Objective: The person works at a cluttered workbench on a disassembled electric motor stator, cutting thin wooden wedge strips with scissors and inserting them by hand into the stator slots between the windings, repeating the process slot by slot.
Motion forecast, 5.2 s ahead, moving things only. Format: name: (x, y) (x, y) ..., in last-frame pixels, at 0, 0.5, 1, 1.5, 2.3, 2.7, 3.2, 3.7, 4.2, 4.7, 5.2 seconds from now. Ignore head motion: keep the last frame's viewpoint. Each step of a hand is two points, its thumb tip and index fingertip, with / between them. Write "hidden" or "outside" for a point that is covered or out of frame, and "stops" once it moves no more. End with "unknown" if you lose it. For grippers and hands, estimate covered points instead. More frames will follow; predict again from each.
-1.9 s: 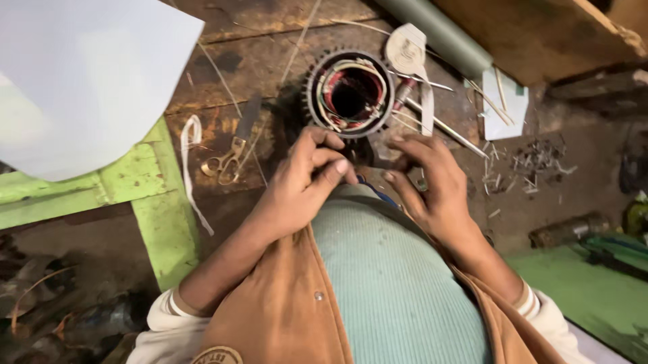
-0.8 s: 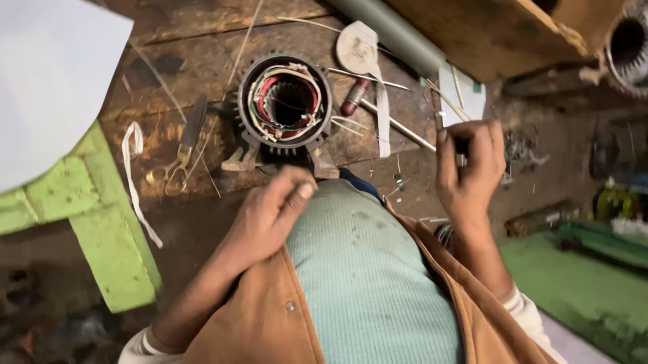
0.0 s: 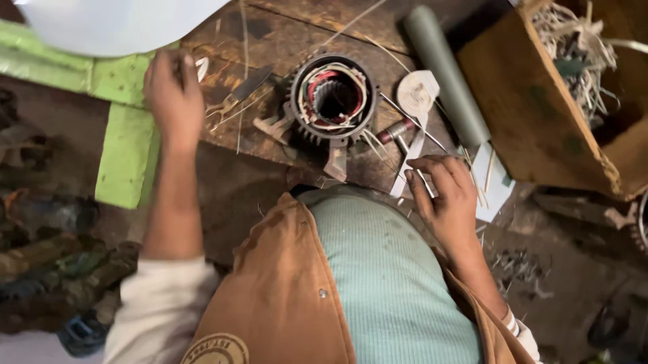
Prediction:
left hand: (188, 56)/(181, 56) (358, 126)/(357, 112) (367, 129)/(368, 118) (361, 139)/(368, 132) outside/(314, 2) (142, 57)/(156, 76) (321, 63)/(335, 48) (337, 81)/(357, 87) (340, 85)/(362, 89) (285, 96)/(287, 103) (217, 102)/(216, 102)
right hand: (409, 172)/(413, 164) (387, 186)/(382, 170) (399, 147)/(396, 146) (400, 171)/(403, 166) (405, 174)/(416, 163) (289, 189)/(271, 169) (398, 83)/(400, 78) (395, 144)/(396, 142) (416, 149)/(419, 152) (359, 204)/(375, 199) (460, 192)/(459, 192)

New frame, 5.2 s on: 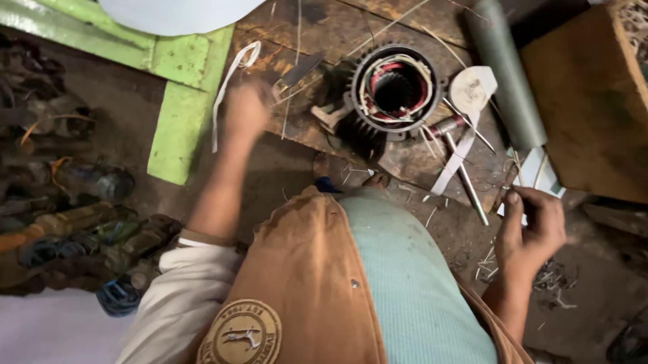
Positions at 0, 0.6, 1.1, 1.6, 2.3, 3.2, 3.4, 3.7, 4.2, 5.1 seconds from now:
brass-handled scissors: (281, 86) (265, 97) stops
thin cream strip: (298, 45) (284, 66) (255, 152) (417, 165) (375, 115) (367, 103) (367, 104) (382, 139) (362, 161) (198, 65)
left hand: (270, 87)/(270, 86) (293, 152)/(288, 147) (251, 253)/(254, 237) (352, 85)/(357, 64) (377, 58)/(380, 46) (353, 75)/(379, 58) (358, 83)/(376, 72) (360, 85)/(379, 74) (361, 161)/(379, 162) (230, 86)/(233, 84)
right hand: (517, 197)/(516, 197) (355, 209)/(349, 194) (311, 250)/(307, 243) (412, 154)/(415, 144) (393, 139)/(388, 130) (386, 126)/(386, 115) (387, 127)/(388, 114) (409, 187)/(415, 175) (396, 206)/(403, 205) (244, 129)/(247, 102)

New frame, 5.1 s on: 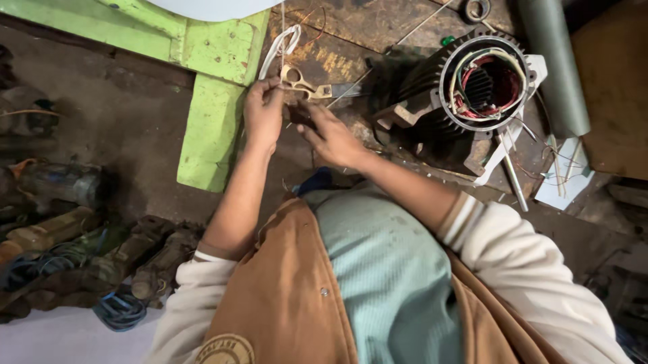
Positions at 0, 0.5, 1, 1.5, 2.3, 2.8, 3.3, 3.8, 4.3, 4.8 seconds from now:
brass-handled scissors: (316, 91) (320, 116) (336, 140) (333, 147) (312, 91) stops
thin cream strip: (282, 61) (298, 80) (307, 56) (310, 113) (501, 190) outside outside outside outside outside
left hand: (282, 80)/(284, 77) (289, 116)/(290, 112) (300, 69)/(296, 67) (313, 121)/(304, 115) (416, 172)/(426, 144) (498, 52)/(511, 42) (500, 61)/(520, 60) outside (486, 71)/(509, 54) (580, 149)/(590, 142)
right hand: (299, 128)/(301, 97) (334, 113)/(328, 119) (348, 163)/(344, 171) (332, 169)/(343, 175) (438, 187)/(419, 188) (647, 271)/(604, 254) outside/(627, 203) outside/(634, 191) (623, 191)/(631, 167) (622, 152)/(616, 150)

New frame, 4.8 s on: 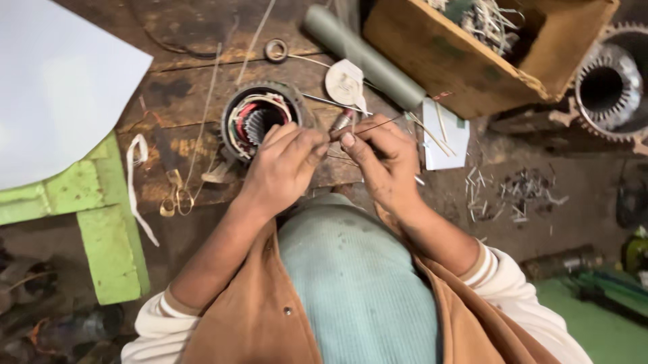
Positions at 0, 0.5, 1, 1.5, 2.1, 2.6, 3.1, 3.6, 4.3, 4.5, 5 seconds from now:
thin cream strip: (456, 154) (503, 175) (569, 204) (571, 200) (561, 205) (552, 218) (545, 238) (505, 166) (497, 89) (437, 68) (355, 76)
left hand: (324, 148)/(321, 142) (311, 154)/(316, 144) (422, 193)/(433, 174) (423, 197)/(430, 185) (420, 198)/(426, 186) (415, 190)/(422, 176) (411, 196)/(420, 181) (409, 200)/(413, 178) (302, 138)/(312, 128) (298, 132)/(302, 114) (269, 128)/(274, 108)
right hand: (345, 139)/(343, 138) outside/(627, 174) (484, 194)/(497, 182) (479, 192)/(491, 187) (479, 195)/(491, 189) (449, 188)/(461, 188) (448, 189)/(449, 185) (417, 185)/(427, 187) (382, 139)/(382, 133) (332, 128)/(334, 127) (299, 122)/(302, 113)

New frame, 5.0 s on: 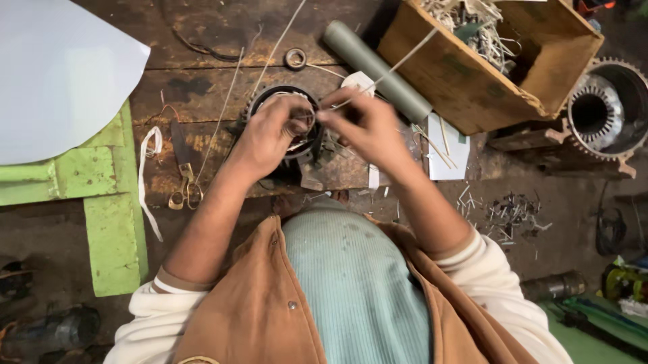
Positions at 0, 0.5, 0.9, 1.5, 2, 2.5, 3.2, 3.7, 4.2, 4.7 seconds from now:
thin cream strip: (380, 79) (265, 119) stops
thin cream strip: (222, 113) (222, 113) (222, 113) (297, 186) (374, 261) (368, 198) (342, 187) (346, 154) (364, 160) (369, 173)
left hand: (295, 122)/(301, 104) (345, 158)/(365, 160) (287, 119)/(288, 109) (203, 151)/(194, 142) (256, 220)/(263, 210) (277, 204)/(276, 185) (306, 172)/(302, 163) (297, 150)/(297, 127) (303, 145)/(306, 134) (305, 150)/(307, 138)
right hand: (325, 117)/(328, 110) (438, 181)/(426, 174) (454, 182)/(444, 171) (315, 247)/(308, 235) (268, 219)/(267, 191) (339, 202)/(336, 179) (334, 201)/(333, 185) (341, 161)/(337, 149) (364, 157)/(363, 145) (372, 161)/(376, 153)

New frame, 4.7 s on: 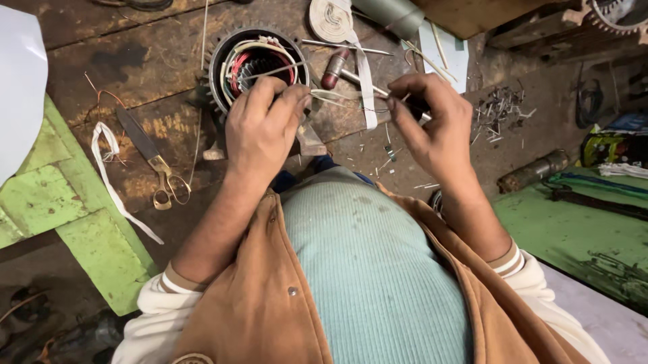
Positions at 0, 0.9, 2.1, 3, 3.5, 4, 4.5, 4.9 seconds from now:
brass-handled scissors: (157, 164) (157, 164) (217, 170) (162, 147) stops
motor stator with red windings: (260, 75) (260, 75) (260, 75) (260, 75) (260, 75) (278, 64) (310, 70) (310, 70)
thin cream strip: (375, 109) (134, 162) (166, 163) (364, 94) (398, 6) outside outside outside
left hand: (305, 104)/(306, 89) (151, 187)/(151, 183) (170, 164)/(158, 163) (297, 165)/(290, 146) (329, 85)/(322, 79) (327, 83)/(328, 75) (521, 82)/(509, 71) (537, 93)/(524, 88)
right hand: (394, 99)/(397, 88) (200, 210)/(190, 192) (229, 192)/(244, 189) (337, 143)/(322, 143) (370, 67)/(362, 72) (605, 10)/(576, 29) (590, 50)/(589, 31) (601, 70)/(601, 57)

